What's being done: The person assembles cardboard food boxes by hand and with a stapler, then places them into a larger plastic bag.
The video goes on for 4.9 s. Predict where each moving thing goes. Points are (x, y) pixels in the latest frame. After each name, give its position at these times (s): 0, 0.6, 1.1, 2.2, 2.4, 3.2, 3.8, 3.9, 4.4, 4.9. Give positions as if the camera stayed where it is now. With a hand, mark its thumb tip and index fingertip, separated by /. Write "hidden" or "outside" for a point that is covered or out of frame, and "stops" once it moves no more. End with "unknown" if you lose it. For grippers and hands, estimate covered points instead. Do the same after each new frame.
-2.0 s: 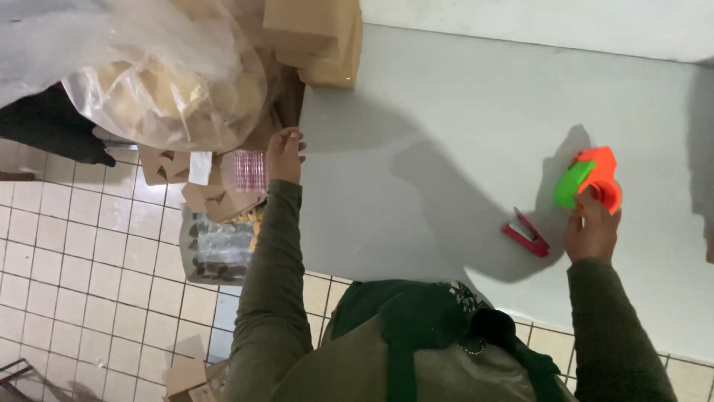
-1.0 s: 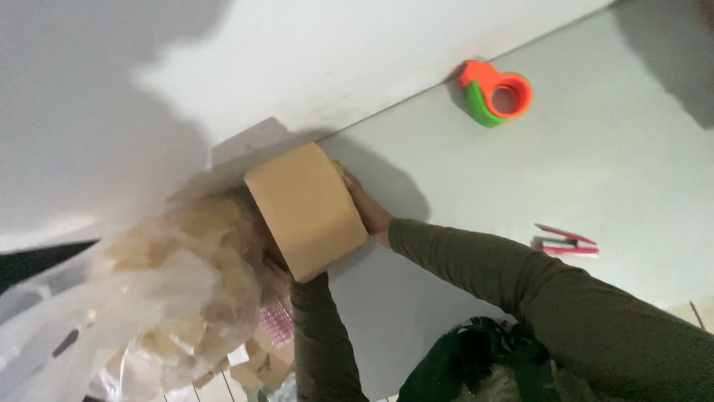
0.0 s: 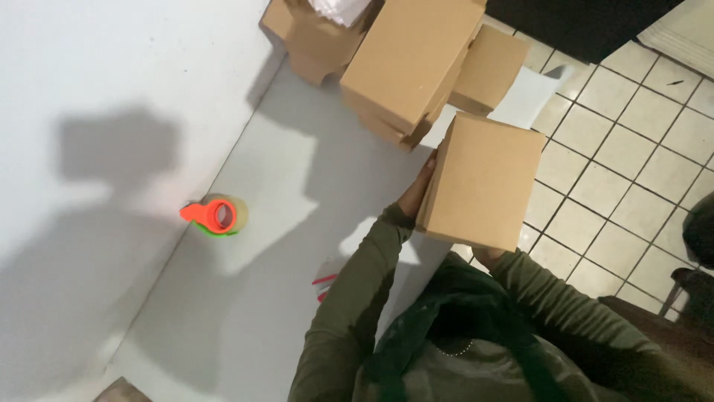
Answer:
stack of folded cardboard boxes: (482, 182) (477, 160) (469, 118) (447, 163) stops
small clear plastic bag with red print: (340, 10) (340, 10) (340, 10) (340, 10) outside (207, 250) (228, 261) (228, 262) (232, 268) (221, 269)
pile of large flat cardboard sheets: (318, 39) (318, 39) (318, 39) (318, 39) (318, 39) (353, 22) (357, 11) (359, 6) (342, 31) (332, 31)
left hand: (432, 160)/(444, 146) (408, 177)/(430, 170) (416, 172)/(418, 169) (292, 314)/(291, 304) (287, 310)/(288, 301) (241, 285)/(228, 284) (262, 285)/(251, 283) (265, 284)/(254, 281) (274, 284)/(268, 281) (265, 285)/(230, 294)
right hand: (489, 207)/(472, 197) (463, 193)/(453, 182) (483, 147)/(465, 145) unknown

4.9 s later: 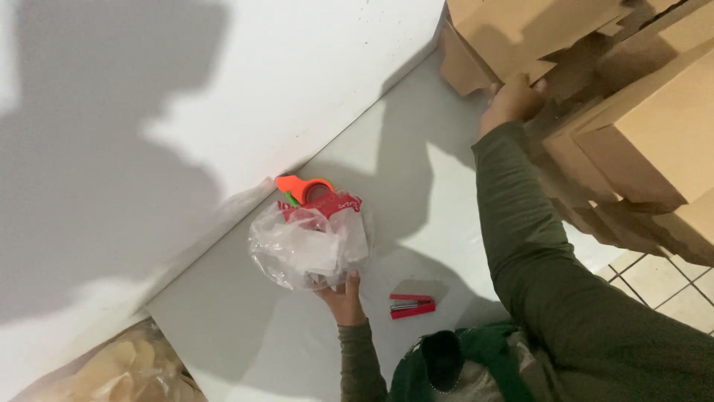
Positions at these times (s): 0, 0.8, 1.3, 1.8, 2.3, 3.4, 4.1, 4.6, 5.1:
small clear plastic bag with red print: (309, 242) (302, 224) (310, 263) stops
pile of large flat cardboard sheets: (533, 31) (532, 65) (532, 65) (549, 35) (535, 34) hidden hidden hidden hidden
bundle of scalloped cardboard blanks: (563, 80) (444, 243) (425, 240) (437, 246) (437, 239) (448, 237) stops
scalloped cardboard box blank: hidden hidden hidden hidden hidden (439, 222) (430, 255) outside outside
left hand: (354, 275)/(310, 271) (340, 256)/(313, 249) (319, 307)/(278, 323) (431, 161)/(426, 144) (425, 183)/(422, 170) (429, 293)/(427, 280) (389, 349)/(388, 333) outside outside
right hand: (527, 75)/(535, 73) (551, 254)/(545, 245) (471, 170)/(479, 156) (551, 83)/(537, 76) (554, 80)/(546, 67) (445, 285)/(443, 270) (479, 280)/(484, 278) (442, 383)/(442, 381) outside

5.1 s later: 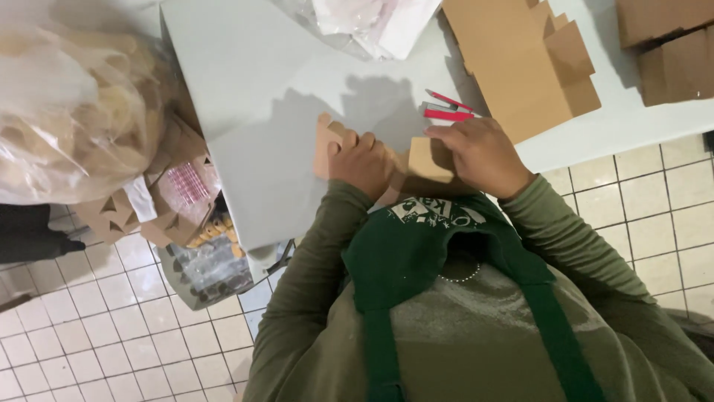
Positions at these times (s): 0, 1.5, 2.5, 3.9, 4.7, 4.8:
scalloped cardboard box blank: (396, 165) (324, 164) (339, 147) (351, 173) stops
left hand: (387, 159)/(380, 154) (334, 174)/(326, 146) (317, 161)/(324, 147) (341, 180)/(349, 172) (355, 177)/(347, 128) (355, 173)/(346, 130)
right hand: (451, 150)/(431, 138) (356, 173)/(342, 163) (368, 182)/(353, 176) (369, 162)/(361, 154) stops

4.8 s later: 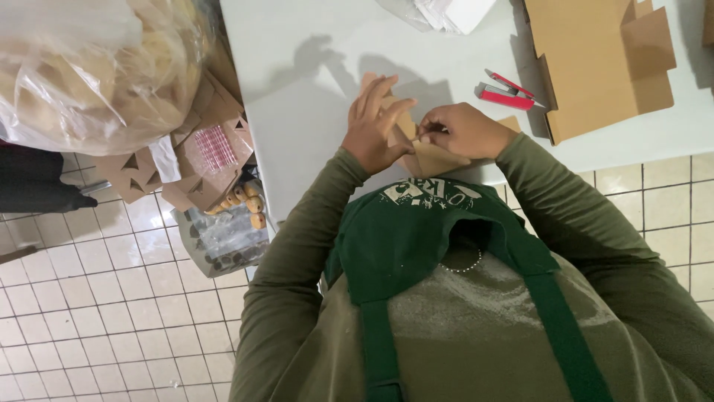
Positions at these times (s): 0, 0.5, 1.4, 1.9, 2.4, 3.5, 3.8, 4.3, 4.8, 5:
scalloped cardboard box blank: (415, 145) (419, 123) (404, 110) (412, 87) (410, 81) (391, 107) (395, 110) (385, 96) (391, 99) (392, 103)
red stapler: (508, 92) (508, 92) (508, 92) (508, 92) (508, 92) (474, 124) (462, 153) (476, 128) stops
left hand: (414, 149)/(413, 100) (416, 139)/(406, 123) (394, 141)/(386, 139) (391, 139)/(397, 128) (391, 137)/(410, 116) (410, 130)/(408, 124) (411, 135)/(408, 130) (420, 141)/(418, 138) stops
right hand: (431, 138)/(424, 130) (417, 125)/(420, 121) (446, 122)/(445, 117) (447, 132)/(440, 119) (442, 128)/(435, 122) (474, 136)/(474, 96) (466, 175)/(446, 136) (446, 136)/(458, 129) stops

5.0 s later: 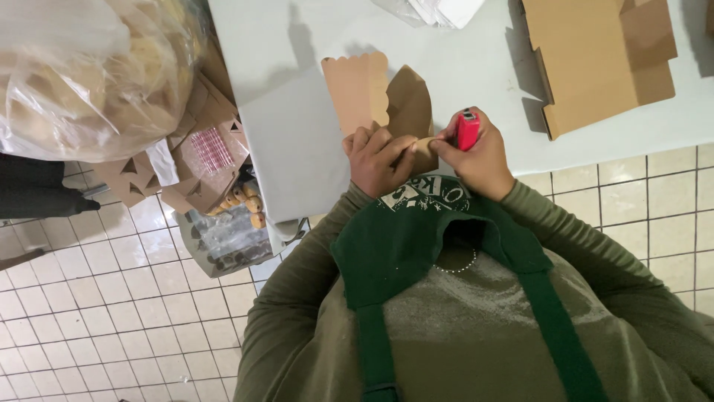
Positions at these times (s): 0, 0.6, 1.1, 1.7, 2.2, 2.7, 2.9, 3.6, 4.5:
scalloped cardboard box blank: (382, 106) (401, 121) (390, 131) (385, 129) (390, 113) (391, 139) (390, 134) (374, 124) (385, 135)
red stapler: (467, 130) (498, 100) (436, 129) (480, 82) (446, 93) (449, 103) (436, 92) (409, 127) (439, 114)
left hand: (411, 147)/(412, 141) (383, 136)/(384, 132) (353, 135)/(359, 138) (383, 135)/(380, 130) (430, 145)/(424, 146) (393, 152)/(396, 144) (392, 155)/(393, 145) (377, 154)/(380, 140) (385, 155)/(383, 151)
right hand: (436, 141)/(452, 131) (474, 99)/(476, 87) (425, 154)/(407, 106) (456, 79)/(450, 82) (431, 83)/(434, 103) (439, 80)/(437, 108) (422, 81)/(423, 94) (401, 145)/(399, 127) (424, 125)/(426, 114)

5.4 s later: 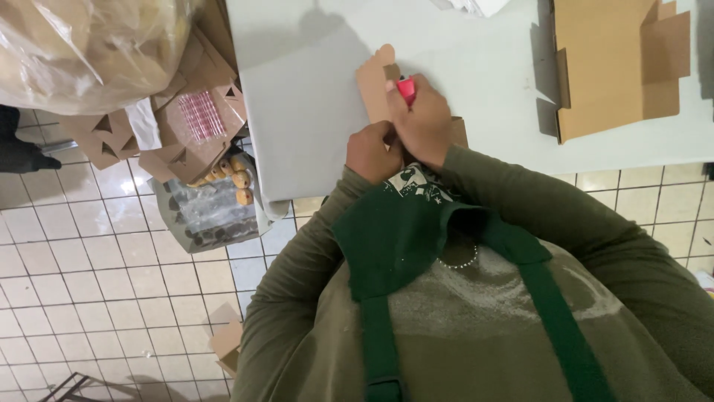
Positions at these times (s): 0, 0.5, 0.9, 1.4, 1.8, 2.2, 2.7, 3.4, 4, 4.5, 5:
scalloped cardboard box blank: (388, 103) (391, 120) (380, 92) (439, 72) (420, 102) (417, 101) (433, 97) (425, 87) (419, 97) (439, 97) (433, 97)
red stapler: (406, 90) (433, 71) (481, 109) (518, 111) (518, 111) (487, 113) (496, 93) (435, 93) (503, 74) (490, 116) (463, 127)
left hand: (401, 139)/(397, 135) (398, 143)/(389, 129) (348, 139)/(340, 140) (366, 122)/(367, 105) (396, 142)/(401, 120) (395, 143)/(391, 132) (416, 143)/(409, 137) (411, 143)/(411, 135) (413, 147)/(410, 136) (394, 129)/(380, 128) (422, 140)/(426, 131)
right hand: (392, 86)/(403, 97) (421, 65)/(425, 74) (460, 120)/(487, 89) (432, 150)/(423, 91) (456, 159)/(453, 96) (492, 131)/(491, 87) (482, 91)/(481, 83) (421, 76)/(424, 85) (473, 91)/(476, 73) (467, 122)/(476, 115) (458, 131)/(457, 118)

